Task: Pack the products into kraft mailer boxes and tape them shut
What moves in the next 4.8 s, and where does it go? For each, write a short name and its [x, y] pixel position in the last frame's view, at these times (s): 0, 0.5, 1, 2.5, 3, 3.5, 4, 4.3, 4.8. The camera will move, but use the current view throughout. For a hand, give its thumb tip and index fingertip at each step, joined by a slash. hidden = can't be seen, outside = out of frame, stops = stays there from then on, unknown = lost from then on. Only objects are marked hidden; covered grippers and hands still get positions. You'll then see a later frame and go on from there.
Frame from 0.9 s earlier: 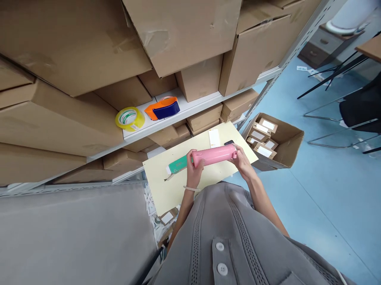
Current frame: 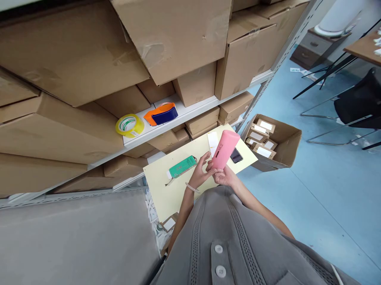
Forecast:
pink cylindrical bottle: [224, 150] [216, 157] [219, 155] [217, 164] [226, 155] [226, 154] [231, 153] [229, 153] [219, 163]
green product box: [182, 166] [182, 166] [182, 166] [182, 166] [182, 166] [179, 168] [183, 166] [185, 163] [190, 163]
left hand: [217, 169]/[211, 152] [214, 171]/[209, 157] [210, 164]/[202, 148] [212, 170]/[211, 158] [171, 175]/[165, 177] [173, 174]/[172, 178] [177, 171]/[176, 175] [177, 168]/[176, 168] [198, 168]/[205, 166]
right hand: [214, 162]/[213, 162] [230, 145]/[222, 153] [232, 148]/[230, 154] [224, 153]/[223, 157] [240, 150]/[241, 152] [238, 152]/[239, 155] [243, 153]/[244, 157] [242, 153]/[244, 157] [232, 153]/[233, 156]

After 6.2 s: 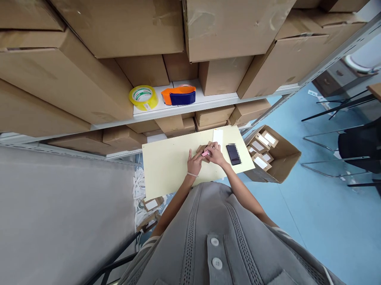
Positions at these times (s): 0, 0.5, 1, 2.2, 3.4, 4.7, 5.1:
green product box: [202, 153] [203, 152] [206, 153] [206, 151] [206, 151] [204, 153] [190, 157]
left hand: [200, 158]/[206, 158] [201, 157]/[205, 159] [198, 157]/[204, 157] [202, 155]/[204, 143] [212, 155]/[208, 146] [209, 157]/[205, 145] [186, 157]/[176, 151]
right hand: [206, 156]/[204, 153] [205, 153]/[204, 149] [214, 149]/[213, 145] [208, 155]/[207, 145] [211, 152]/[209, 148] [209, 151]/[209, 151] [194, 156]/[197, 151]

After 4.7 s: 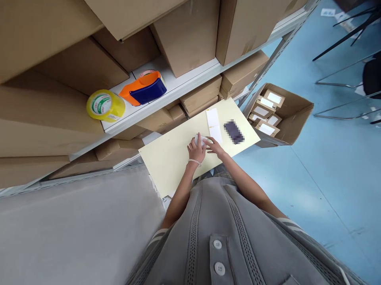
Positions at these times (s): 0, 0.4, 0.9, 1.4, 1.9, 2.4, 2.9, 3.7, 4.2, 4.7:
green product box: [201, 142] [189, 148] [184, 152] [186, 151] [182, 150] [177, 147] stops
left hand: [206, 146]/[198, 135] [183, 152]/[171, 148] [169, 161]/[166, 158] [169, 161]/[166, 158] [168, 163]/[164, 161] [172, 217]/[164, 216] outside outside outside outside
right hand: [204, 140]/[205, 138] [191, 148]/[193, 141] [185, 148]/[187, 146] [184, 148]/[188, 148] unknown

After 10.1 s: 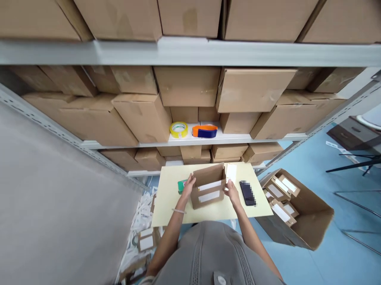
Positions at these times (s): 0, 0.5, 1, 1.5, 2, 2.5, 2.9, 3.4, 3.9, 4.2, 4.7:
kraft mailer box with white labels: [208, 186] [205, 180] stops
left hand: [195, 177]/[192, 172] [190, 171]/[190, 164] [186, 173]/[184, 170] [195, 186]/[191, 178] [195, 180]/[195, 181] [192, 179]/[190, 173] [191, 179]/[190, 163] [192, 178]/[193, 170] [193, 180]/[193, 171] [194, 183]/[194, 174] [206, 188]/[206, 177]

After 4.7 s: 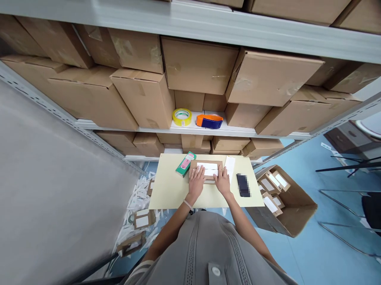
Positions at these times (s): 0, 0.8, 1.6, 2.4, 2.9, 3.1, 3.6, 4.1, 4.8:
orange and blue tape dispenser: [210, 121] [207, 121] [219, 164] [214, 164] [214, 165] [214, 166] [215, 166] [214, 166] [213, 163]
left hand: [205, 178]/[206, 168] [202, 177]/[205, 166] [204, 177]/[206, 167] [205, 162]/[206, 162] [205, 164]/[207, 163] [205, 164]/[207, 163] [206, 162]/[208, 164] [206, 166]/[205, 164] [186, 164]/[186, 164]
right hand: [215, 175]/[220, 167] [211, 122]/[211, 121] [225, 153]/[229, 164] [223, 156]/[222, 167] [223, 156]/[223, 167] [223, 156]/[224, 168] [224, 156]/[225, 168] [222, 155]/[224, 167] [220, 155]/[221, 164]

